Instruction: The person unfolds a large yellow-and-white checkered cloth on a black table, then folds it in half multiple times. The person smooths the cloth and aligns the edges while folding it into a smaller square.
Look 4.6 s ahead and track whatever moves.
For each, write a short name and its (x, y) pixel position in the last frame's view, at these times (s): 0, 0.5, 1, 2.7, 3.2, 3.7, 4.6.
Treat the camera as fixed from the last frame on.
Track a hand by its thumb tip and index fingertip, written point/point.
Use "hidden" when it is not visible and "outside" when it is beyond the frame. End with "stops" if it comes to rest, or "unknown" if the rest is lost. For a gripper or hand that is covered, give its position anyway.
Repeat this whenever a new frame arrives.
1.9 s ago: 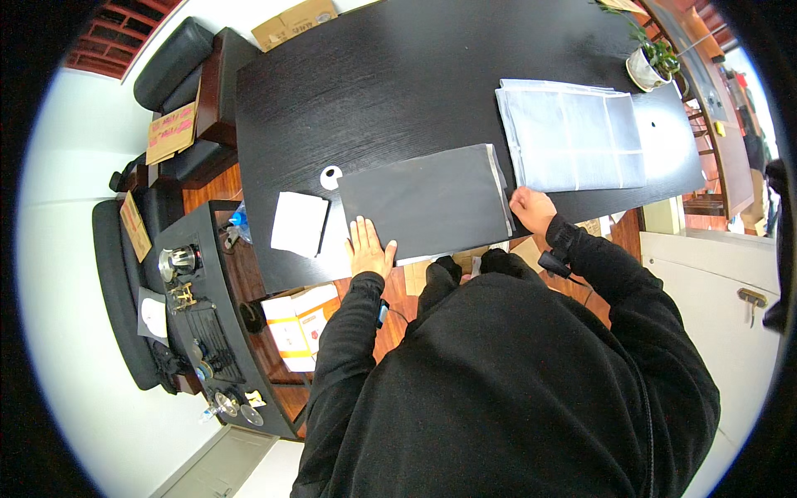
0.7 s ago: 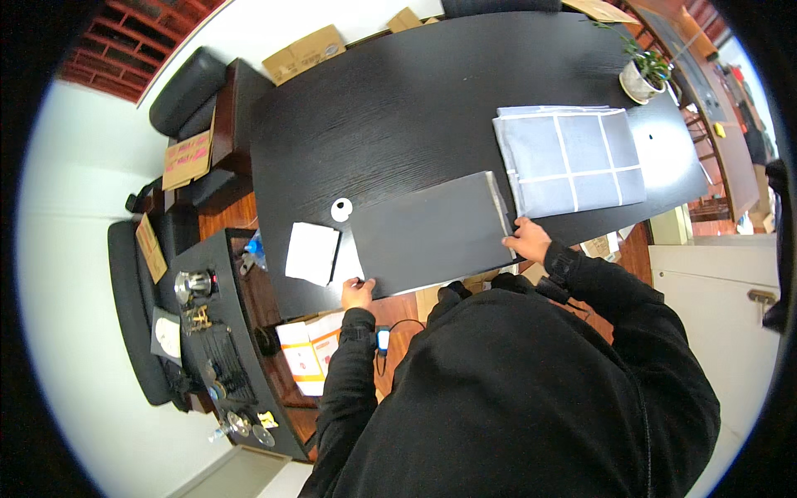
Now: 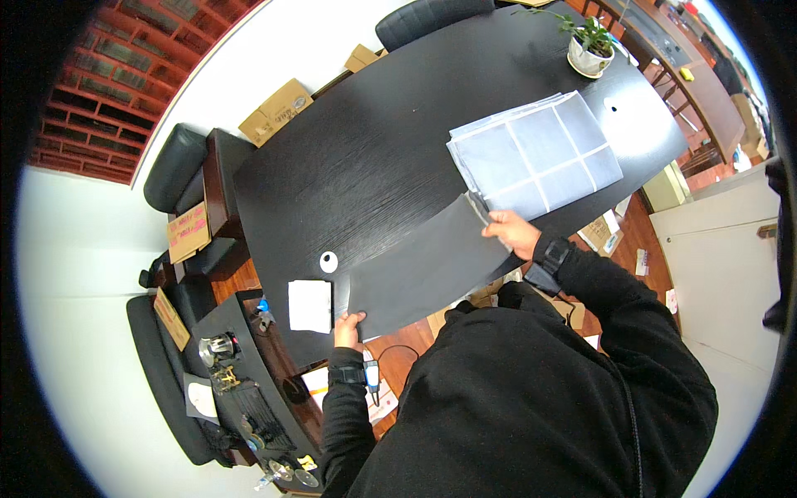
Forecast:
folded dark gray cloth: (425, 268) (523, 154) (540, 162) (547, 158) stops
left hand: (362, 315)/(364, 307) (443, 199)/(444, 193) (478, 239)/(464, 234) (439, 413)/(436, 408) (410, 417)/(408, 409) (374, 429)/(377, 425) (406, 386)/(404, 382)
right hand: (484, 232)/(476, 232) (606, 138)/(596, 134) (573, 178)/(577, 151) (553, 488)/(554, 484) outside outside (433, 473)/(432, 471)

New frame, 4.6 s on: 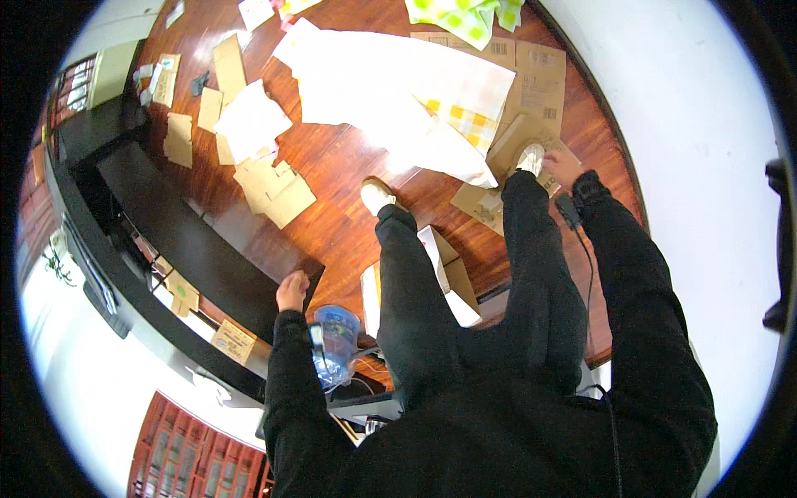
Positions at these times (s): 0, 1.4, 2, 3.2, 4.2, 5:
yellow-and-white checkered cloth: (398, 97) (386, 151) (215, 102) hidden hidden hidden
left hand: (296, 274)/(302, 271) (203, 273)/(201, 250) unknown
right hand: (542, 163)/(543, 161) (158, 411)/(123, 289) unknown

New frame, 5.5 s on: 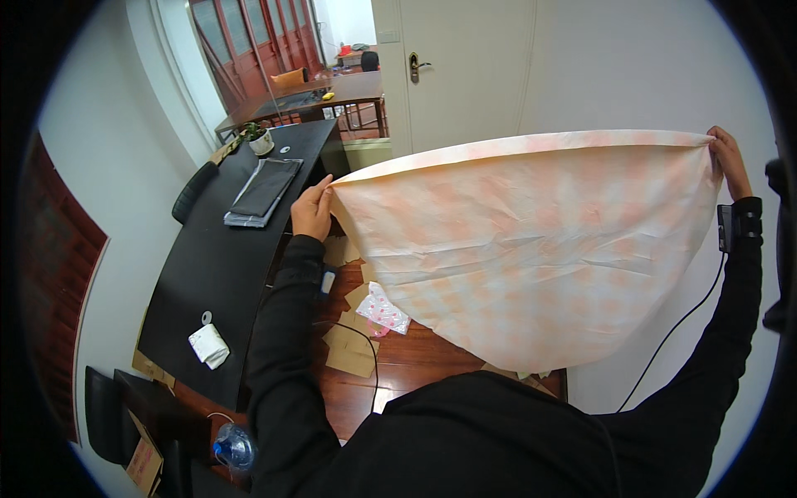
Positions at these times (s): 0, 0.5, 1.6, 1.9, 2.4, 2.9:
yellow-and-white checkered cloth: (529, 243) (490, 222) (488, 215) (492, 212) (478, 206) (435, 200)
left hand: (329, 188)/(330, 179) (245, 165)/(244, 163) (156, 150)/(156, 147) (155, 153)/(154, 150) (159, 150)/(162, 149) (174, 159)/(174, 155)
right hand: (712, 141)/(711, 144) (656, 170)/(654, 175) (664, 150)/(657, 149) (670, 133)/(663, 126) (667, 119)/(662, 113) (649, 109)/(643, 104)

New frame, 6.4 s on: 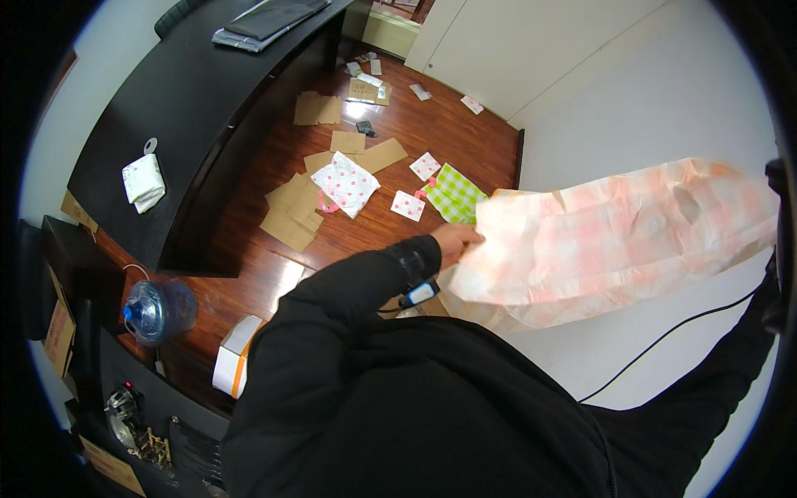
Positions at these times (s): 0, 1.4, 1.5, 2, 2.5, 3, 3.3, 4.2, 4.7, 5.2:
yellow-and-white checkered cloth: (604, 243) (474, 207) (469, 188) (473, 170) (444, 122) (456, 77) (428, 115) (411, 119) (483, 98) (504, 135)
left hand: (482, 238)/(490, 235) (525, 157)/(518, 157) (480, 149)/(474, 150) (470, 41)/(479, 33) outside unknown
right hand: (775, 226)/(778, 227) (562, 141)/(559, 133) (573, 133)/(569, 126) (590, 112)/(587, 102) (580, 118)/(594, 101) (430, 159)/(441, 83) (435, 143)/(447, 100) (435, 96)/(433, 95) (621, 46)/(605, 44) (647, 55)/(628, 50)

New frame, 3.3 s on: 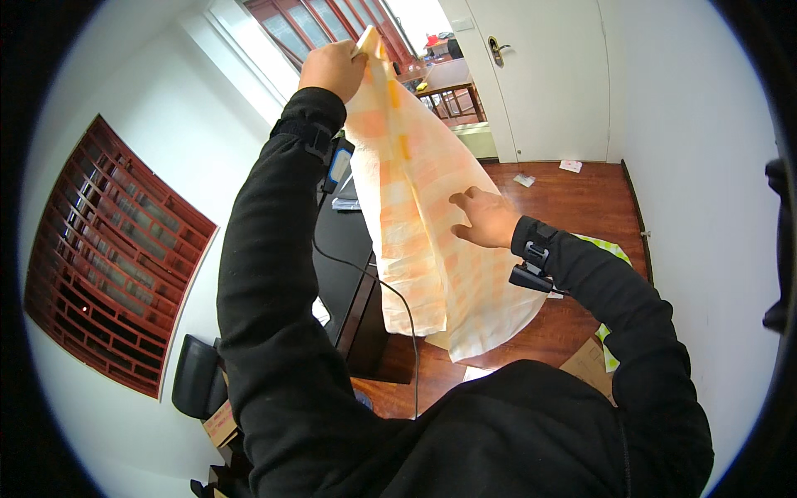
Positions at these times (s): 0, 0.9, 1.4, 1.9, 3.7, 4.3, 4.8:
yellow-and-white checkered cloth: (430, 218) (424, 224) (459, 187) (480, 201) (379, 239) (373, 260) (408, 261)
left hand: (364, 52)/(354, 55) (349, 80)/(338, 87) (335, 151)/(335, 153) (383, 164)/(379, 150) unknown
right hand: (455, 229)/(453, 198) (446, 201)/(450, 199) (503, 67)/(505, 74) (505, 58)/(506, 65) (559, 193)/(564, 191) (591, 239)/(591, 241) (618, 279)/(619, 283)

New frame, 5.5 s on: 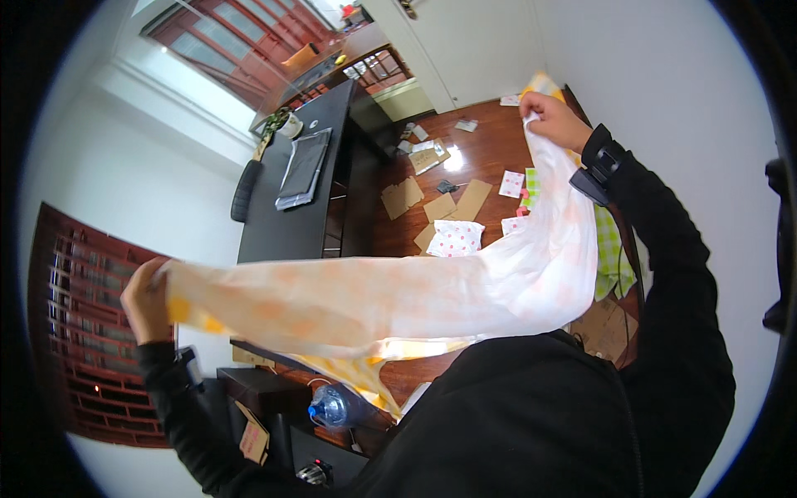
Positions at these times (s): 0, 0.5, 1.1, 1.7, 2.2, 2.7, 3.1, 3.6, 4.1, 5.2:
yellow-and-white checkered cloth: (411, 299) (434, 286) (442, 298) (412, 256) (367, 254) (337, 258) (321, 271) (348, 241) (376, 226) (357, 256)
left hand: (159, 276)/(157, 265) (341, 239)/(342, 231) (407, 200)/(408, 193) (332, 154)/(331, 151) (218, 175)/(217, 172) (165, 223)/(163, 225) (142, 235)/(140, 237) (174, 265)/(171, 272) (223, 269)/(223, 277) (205, 267)/(207, 276)
right hand: (534, 126)/(528, 118) (491, 202)/(480, 211) (478, 244)/(465, 253) (519, 225)/(511, 220) (528, 240)/(517, 227) (517, 182)/(516, 173) (491, 177)/(496, 173) (518, 17)/(522, 22) outside (613, 33)/(608, 16)

